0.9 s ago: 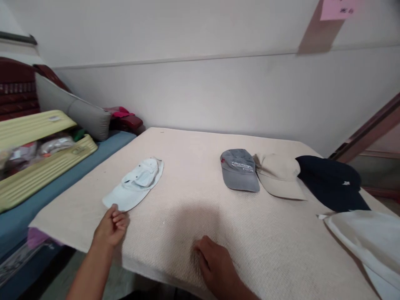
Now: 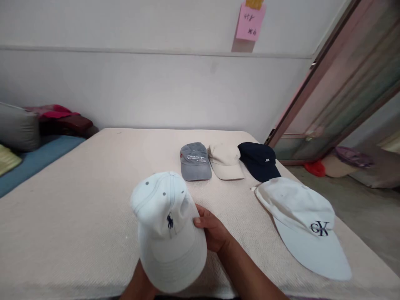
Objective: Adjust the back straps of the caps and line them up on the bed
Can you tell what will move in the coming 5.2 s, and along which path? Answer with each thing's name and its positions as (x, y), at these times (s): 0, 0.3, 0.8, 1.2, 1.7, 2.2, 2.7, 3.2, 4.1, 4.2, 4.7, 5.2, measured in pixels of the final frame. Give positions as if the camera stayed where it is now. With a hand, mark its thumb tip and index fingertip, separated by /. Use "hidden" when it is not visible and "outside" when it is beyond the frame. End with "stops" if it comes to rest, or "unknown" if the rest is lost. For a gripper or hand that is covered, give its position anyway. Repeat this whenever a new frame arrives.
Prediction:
pale blue cap with polo logo: hidden hidden hidden (187, 272) hidden (207, 284) hidden (234, 266) (227, 270) (226, 271) (220, 273) (223, 274)
right hand: (195, 224)/(180, 210) (199, 265)/(181, 252) (194, 262)/(176, 250) (205, 241)/(197, 224) (213, 249)/(197, 243) (210, 210)/(204, 212) (212, 216)/(205, 226) (203, 242)/(202, 247) (198, 245)/(203, 252) (199, 246)/(204, 253) (196, 250)/(199, 257) (196, 253)/(199, 259)

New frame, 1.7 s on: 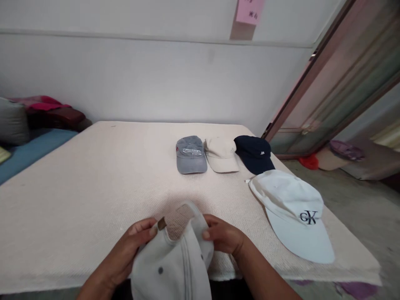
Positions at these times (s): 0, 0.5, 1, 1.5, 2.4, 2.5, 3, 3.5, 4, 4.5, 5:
pale blue cap with polo logo: (173, 262) (178, 274) (182, 278) (192, 271) (190, 273) (189, 273) (187, 274) (190, 276) (189, 277) (190, 281) (193, 281)
left hand: (158, 230)/(162, 229) (172, 235)/(173, 231) (173, 239)/(172, 242) (179, 239)/(179, 242) (177, 239)/(176, 240) (176, 240)/(176, 240) (178, 242)/(178, 244) (181, 243)/(181, 247) (184, 246)/(183, 253) stops
right hand: (203, 237)/(189, 232) (203, 201)/(197, 203) (204, 206)/(197, 216) (195, 231)/(193, 236) (190, 234)/(195, 240) (190, 235)/(195, 241) (188, 239)/(191, 245) (187, 242)/(190, 247) (187, 247)/(192, 250) (188, 249)/(194, 253) (188, 247)/(193, 249)

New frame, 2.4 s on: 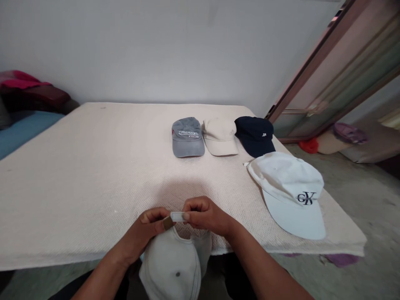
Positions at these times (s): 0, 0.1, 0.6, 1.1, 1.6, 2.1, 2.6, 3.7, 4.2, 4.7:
pale blue cap with polo logo: (174, 262) (174, 263) (172, 264) (174, 266) (174, 268) (174, 271) (175, 271) (174, 269) stops
left hand: (170, 221)/(170, 221) (169, 221)/(170, 222) (171, 223)/(172, 225) (175, 224)/(175, 228) (177, 227)/(176, 233) (178, 230)/(176, 234) (179, 228)/(178, 232) (177, 227)/(180, 226) (173, 228)/(174, 227) (177, 225)/(179, 224)
right hand: (183, 216)/(188, 222) (183, 217)/(189, 223) (181, 221)/(184, 226) (180, 224)/(184, 228) (180, 228)/(186, 230) (181, 230)/(187, 233) (181, 228)/(186, 230) (179, 224)/(177, 219) (180, 222)/(177, 217) (179, 222)/(177, 215)

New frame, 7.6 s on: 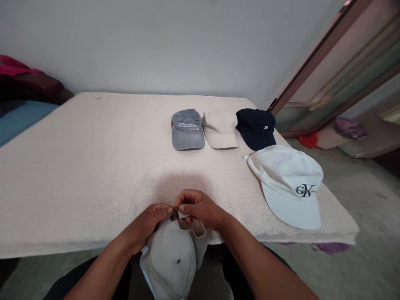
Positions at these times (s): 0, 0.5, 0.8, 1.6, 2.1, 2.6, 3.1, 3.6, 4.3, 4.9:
pale blue cap with polo logo: (173, 257) (174, 256) (174, 255) (174, 254) (174, 257) (176, 255) (178, 262) (180, 255) stops
left hand: (176, 208)/(178, 220) (175, 211)/(177, 212) (176, 213)/(175, 215) (176, 214)/(172, 212) (177, 218)/(172, 215) (172, 215)/(172, 215) (172, 218)/(168, 226) (175, 212)/(169, 218) (176, 212)/(173, 218) (178, 212)/(180, 214)
right hand: (178, 209)/(177, 207) (180, 199)/(180, 206) (180, 215)/(186, 222) (183, 214)/(187, 218) (182, 217)/(184, 218) (181, 212)/(187, 215) (188, 217)/(187, 215) (191, 206)/(186, 202) (181, 221)/(180, 211) (182, 222)/(177, 212)

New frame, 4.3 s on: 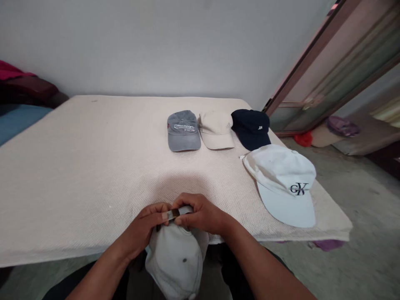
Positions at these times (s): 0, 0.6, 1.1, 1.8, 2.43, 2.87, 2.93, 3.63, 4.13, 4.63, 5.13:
pale blue cap with polo logo: (176, 258) (176, 257) (175, 257) (169, 249) (182, 227) (197, 206) (203, 201) (218, 194) (227, 190) (227, 185) (231, 185)
left hand: (171, 214)/(168, 221) (173, 214)/(175, 216) (172, 217)/(174, 222) (161, 197)/(162, 204) (162, 193)/(170, 191) (173, 180)/(180, 175) (177, 176)/(184, 171) (201, 200)/(196, 189) (212, 199)/(209, 189) (203, 206)/(203, 200) (141, 199)/(121, 177)
right hand: (176, 223)/(175, 213) (178, 224)/(172, 214) (183, 216)/(178, 209) (184, 206)/(182, 210) (207, 173)/(200, 180) (230, 178)/(220, 169) (236, 172)/(228, 164) (240, 186)/(237, 179) (245, 185)/(241, 173) (248, 175)/(244, 166) (199, 175)/(208, 150)

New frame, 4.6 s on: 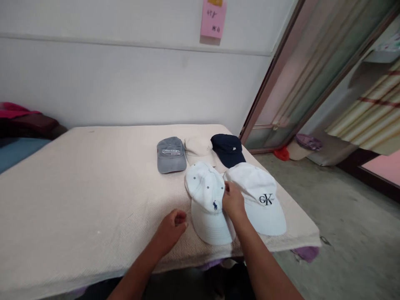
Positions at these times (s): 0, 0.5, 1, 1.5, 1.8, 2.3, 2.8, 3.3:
pale blue cap with polo logo: (208, 201) (211, 201) (211, 201) (211, 201) (211, 201) (211, 201) (201, 197) (204, 198)
left hand: (186, 223)/(187, 217) (129, 217)/(113, 199) unknown
right hand: (224, 191)/(222, 183) (177, 192)/(184, 172) (9, 206)/outside (60, 187)/(60, 102) (129, 186)/(127, 158) (174, 186)/(174, 175) (202, 183)/(206, 176) (196, 190)/(200, 184)

